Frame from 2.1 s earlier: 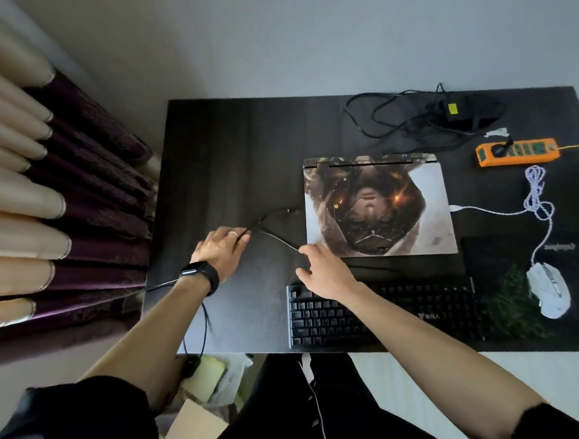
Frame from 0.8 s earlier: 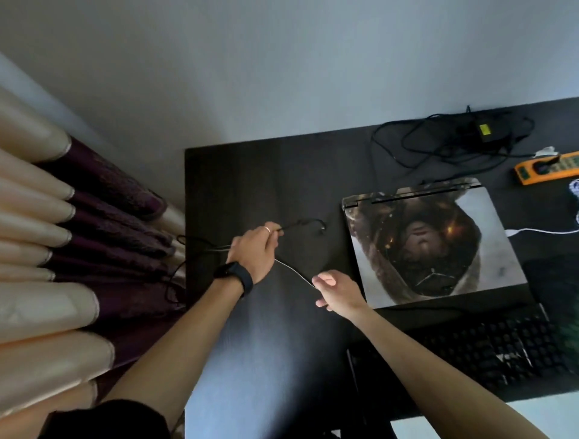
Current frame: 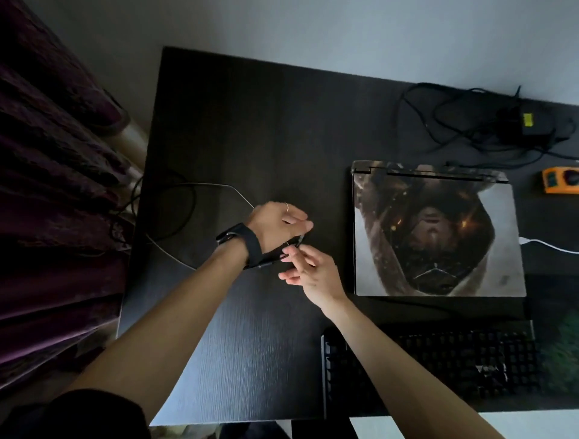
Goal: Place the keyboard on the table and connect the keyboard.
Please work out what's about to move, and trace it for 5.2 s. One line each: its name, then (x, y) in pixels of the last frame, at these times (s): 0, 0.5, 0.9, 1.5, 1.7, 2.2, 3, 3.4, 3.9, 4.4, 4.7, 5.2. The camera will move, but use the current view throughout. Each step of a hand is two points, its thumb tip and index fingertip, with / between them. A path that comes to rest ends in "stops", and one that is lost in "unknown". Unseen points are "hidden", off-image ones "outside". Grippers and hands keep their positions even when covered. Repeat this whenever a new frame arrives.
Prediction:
black keyboard USB cable: (217, 186) (214, 188) (220, 186) (228, 185) (232, 184) (234, 185) (228, 187) (229, 187) (228, 187) (230, 186) (236, 182) (236, 182)
left hand: (310, 225)/(307, 220) (299, 246)/(302, 238) (295, 235)/(302, 227) (306, 231)/(301, 229) (323, 241)/(324, 235) (335, 234)/(336, 227) (339, 232)/(339, 225) (342, 230)/(341, 226) (345, 233)/(343, 228) (346, 231)/(344, 225) (331, 276)/(337, 242) (365, 374)/(326, 339)
right hand: (290, 248)/(284, 254) (288, 253)/(284, 248) (341, 247)/(339, 243) (358, 247)/(378, 225) (359, 247)/(378, 225) (360, 246)/(378, 225) (360, 247)/(379, 224) (360, 247)/(380, 224) (359, 247)/(380, 223) (358, 248)/(378, 223) (386, 269)/(396, 244) (506, 390)/(533, 365)

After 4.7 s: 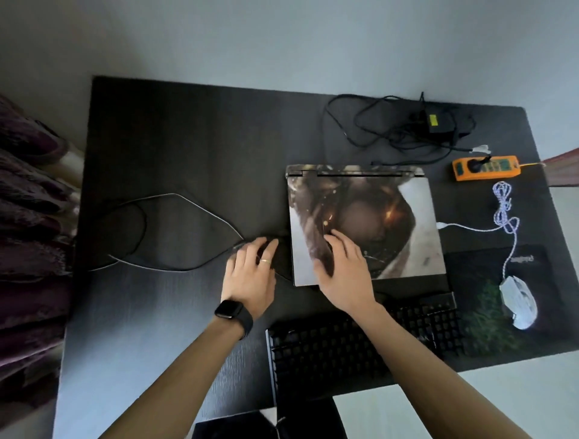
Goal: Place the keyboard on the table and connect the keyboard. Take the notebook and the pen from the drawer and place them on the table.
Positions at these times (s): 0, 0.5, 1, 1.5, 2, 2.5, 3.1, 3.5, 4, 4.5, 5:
black keyboard: (364, 348) (373, 343) (374, 331) (378, 331) (380, 333) (383, 337) (461, 412) (461, 412) hidden hidden hidden
left hand: (270, 274)/(271, 242) (305, 359)/(268, 332) (324, 385)/(304, 315) (324, 381)/(309, 318) (323, 380)/(309, 320) (328, 380)/(309, 320) (533, 392)/(529, 354) outside unknown
right hand: (317, 261)/(326, 238) (434, 356)/(456, 331) (429, 359)/(456, 323) (439, 356)/(457, 321) (439, 358)/(458, 323) (444, 362)/(460, 325) outside outside unknown

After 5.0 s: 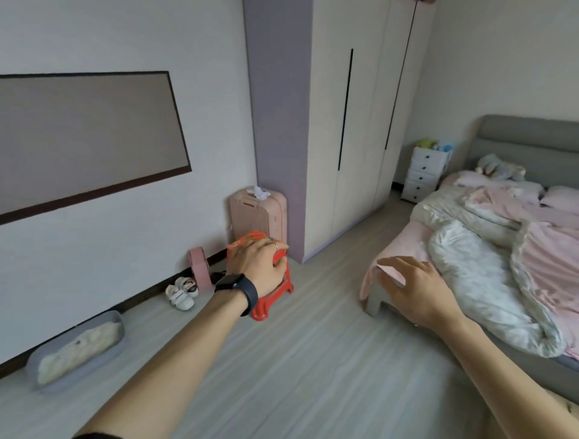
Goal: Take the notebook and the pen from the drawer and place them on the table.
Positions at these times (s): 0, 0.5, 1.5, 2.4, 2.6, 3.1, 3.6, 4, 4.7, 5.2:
left hand: (284, 256)/(286, 245) (311, 193)/(313, 189) (354, 148)/(356, 149) (390, 140)/(392, 141) (399, 137)/(400, 138) (417, 136)/(417, 138) (425, 141)/(424, 140) (425, 150)/(425, 154) (426, 157)/(425, 161) (421, 161)/(420, 163)
right hand: (381, 274)/(378, 264) (376, 202)/(375, 199) (385, 151)/(386, 152) (409, 140)/(410, 142) (416, 135)/(417, 137) (430, 134)/(431, 137) (437, 140)/(436, 143) (439, 151)/(442, 148) stops

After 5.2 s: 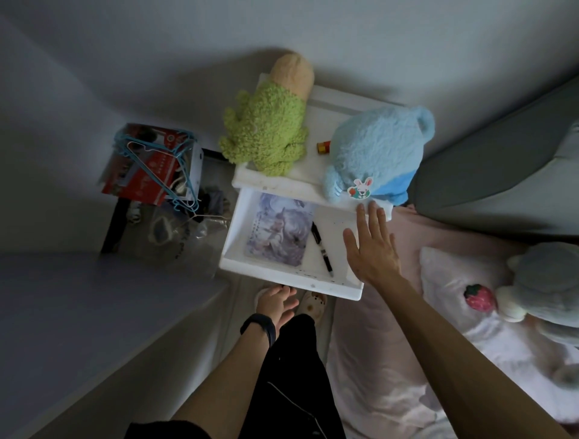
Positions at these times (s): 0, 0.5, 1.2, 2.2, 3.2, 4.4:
white plastic drawer: (297, 246) (303, 243) (303, 243) (303, 243) (309, 217) outside
lilac illustrated notebook: (280, 229) (280, 229) (286, 229) (204, 261) (185, 252) outside
black pen: (321, 247) (321, 247) (322, 236) (326, 306) (311, 235) outside
left hand: (288, 289)/(288, 287) (241, 265)/(233, 251) (281, 230)/(253, 215) (191, 261)/(183, 290) (172, 252)/(179, 268) outside
right hand: (348, 228)/(363, 205) (331, 258)/(337, 240) (325, 245)/(329, 244) (315, 305)/(317, 306) (313, 223)/(314, 220) outside

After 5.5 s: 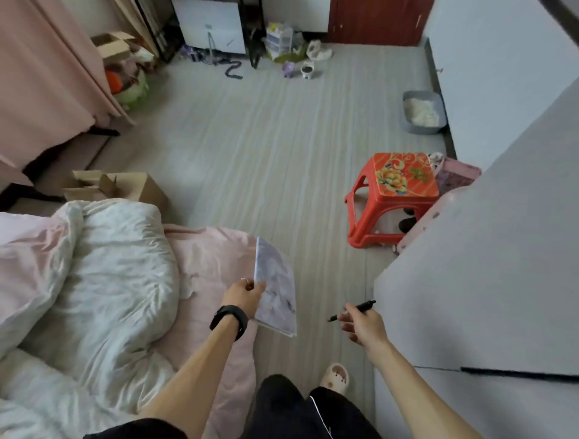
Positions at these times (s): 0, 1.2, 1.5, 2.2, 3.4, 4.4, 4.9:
lilac illustrated notebook: (275, 287) (260, 47) (247, 19) outside outside outside outside
black pen: (353, 311) (307, 66) (286, 28) outside outside outside outside
left hand: (262, 284)/(253, 296) (251, 62)/(249, 64) (238, 33)/(238, 36) outside outside outside outside
right hand: (346, 310)/(341, 319) (318, 58)/(310, 69) (294, 18)/(285, 32) outside outside outside outside

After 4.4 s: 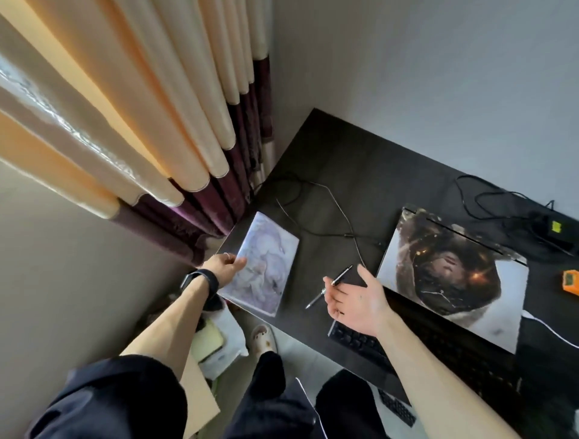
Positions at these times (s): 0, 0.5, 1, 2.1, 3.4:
lilac illustrated notebook: (261, 263) (270, 257) (278, 260) (281, 262) (307, 279)
black pen: (329, 287) (315, 277) (308, 273) (316, 283) (337, 295)
left hand: (246, 257)/(238, 269) (251, 255)/(246, 254) (256, 263)/(252, 257) (255, 267)/(254, 259) (392, 357)/(393, 322)
right hand: (354, 266)/(321, 282) (338, 263)/(311, 274) (312, 271)/(315, 281) (314, 281)/(320, 294) (468, 411)/(478, 380)

